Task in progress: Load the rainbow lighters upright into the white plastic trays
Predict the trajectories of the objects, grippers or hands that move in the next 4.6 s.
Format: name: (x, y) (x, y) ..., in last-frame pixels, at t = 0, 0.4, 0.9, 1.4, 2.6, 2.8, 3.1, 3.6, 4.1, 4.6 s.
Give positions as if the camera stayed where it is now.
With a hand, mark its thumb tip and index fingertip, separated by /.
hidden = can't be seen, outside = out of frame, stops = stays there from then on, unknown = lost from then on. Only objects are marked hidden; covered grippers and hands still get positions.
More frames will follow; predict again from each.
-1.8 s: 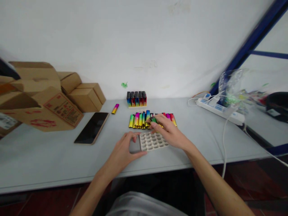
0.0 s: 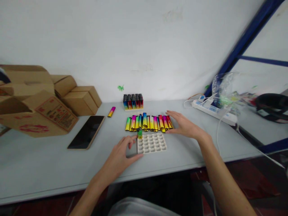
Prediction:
red and gold lighter: (169, 122) (170, 122) (162, 124) (164, 119) (153, 128) (146, 137) (141, 138) stops
right hand: (166, 131)/(164, 113) (166, 129)/(164, 115) (160, 126)/(157, 111) (163, 113)/(159, 122) (150, 128)/(148, 128) (144, 139)/(144, 133) (140, 139)/(140, 134) (141, 138)/(143, 132) (147, 134)/(150, 125) (170, 129)/(166, 115)

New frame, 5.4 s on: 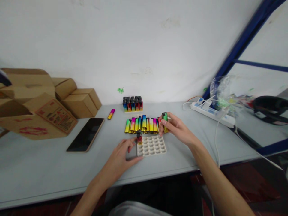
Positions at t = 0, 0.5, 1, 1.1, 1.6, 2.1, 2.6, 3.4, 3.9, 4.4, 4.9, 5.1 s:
green and yellow lighter: (165, 122) (166, 121) (163, 119) (157, 123) (141, 144) (139, 143) stops
magenta and gold lighter: (163, 124) (163, 124) (163, 124) (163, 124) (163, 124) (163, 124) (164, 125) (166, 124) (165, 122) (167, 123) (162, 122) (153, 130)
right hand: (162, 122)/(160, 123) (161, 119)/(166, 129) (158, 119)/(159, 127) (155, 125)/(154, 130) (141, 147)/(142, 140) (140, 145)/(141, 139) (160, 132)/(160, 122) (165, 125)/(163, 121) (163, 120)/(158, 123) (164, 117)/(167, 127) (162, 115)/(156, 125) (152, 133)/(149, 130)

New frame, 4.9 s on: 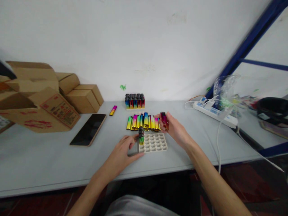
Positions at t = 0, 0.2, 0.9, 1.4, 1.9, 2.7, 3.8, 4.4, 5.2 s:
white plastic tray: (153, 143) (153, 144) (151, 148) (147, 149) (153, 142) (153, 141) (153, 142) stops
magenta and gold lighter: (164, 120) (154, 127) (143, 143) (138, 143) (142, 141) stops
pink and gold lighter: hidden (164, 123) (164, 123) (164, 123) (164, 123) (168, 123) (167, 118) (152, 136) (140, 147)
right hand: (165, 112)/(158, 123) (154, 130)/(151, 127) (145, 145)/(143, 140) (142, 147)/(140, 138) (167, 127)/(166, 117) (166, 125)/(163, 114) (160, 119)/(163, 127) (151, 137)/(149, 137) (142, 152)/(146, 149)

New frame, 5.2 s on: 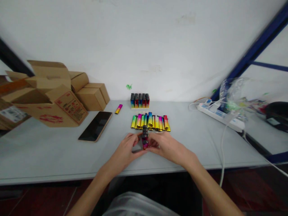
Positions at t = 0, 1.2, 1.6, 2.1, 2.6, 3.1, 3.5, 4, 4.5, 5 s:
red and gold lighter: (166, 122) (171, 120) (172, 121) (175, 115) (177, 116) (160, 130) (154, 132) stops
silver and gold lighter: hidden hidden hidden hidden hidden hidden (170, 123) (170, 123) (171, 122) (176, 120)
right hand: (146, 150)/(149, 147) (170, 122)/(167, 113) (167, 122)/(165, 115) (169, 114)/(172, 124) (169, 114)/(173, 124) (155, 129)/(157, 134) (150, 134)/(153, 136) (162, 130)/(160, 123) (167, 130)/(165, 119) (170, 119)/(168, 111)

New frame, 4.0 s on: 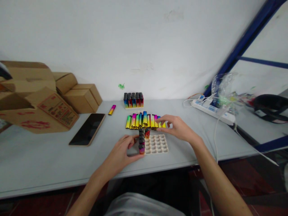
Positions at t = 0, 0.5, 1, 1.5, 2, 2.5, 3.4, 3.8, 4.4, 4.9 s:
silver and gold lighter: (164, 124) (165, 121) (170, 118) (174, 113) (172, 114) (156, 126) (146, 137) (148, 137) stops
blue and gold lighter: (159, 122) (159, 122) (159, 122) (159, 122) (159, 122) (159, 122) (159, 122) (159, 122) (161, 123) (165, 120)
right hand: (157, 129)/(154, 122) (162, 128)/(160, 117) (164, 117)/(162, 110) (170, 106)/(172, 120) (170, 107)/(169, 120) (155, 127)/(153, 123) (149, 137)/(149, 132) (156, 132)/(158, 127) (157, 130)/(155, 116) (161, 123)/(160, 118)

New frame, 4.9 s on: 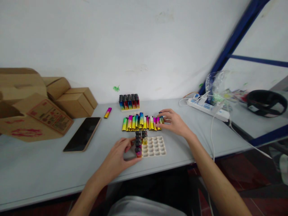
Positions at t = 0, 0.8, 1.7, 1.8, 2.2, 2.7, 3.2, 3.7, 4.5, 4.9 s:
blue and gold lighter: (162, 121) (164, 112) (164, 116) (164, 117) (164, 118) (152, 131) (146, 141) stops
magenta and gold lighter: (158, 124) (158, 124) (158, 124) (158, 124) (158, 124) (158, 124) (158, 124) (158, 124) (161, 119) (163, 116)
right hand: (157, 124)/(156, 119) (159, 113)/(161, 119) (156, 115)/(162, 124) (156, 115)/(163, 125) (156, 117)/(162, 124) (151, 133)/(149, 131) (147, 143)/(148, 137) (145, 144)/(146, 137) (159, 127)/(157, 118) (160, 117)/(160, 107)

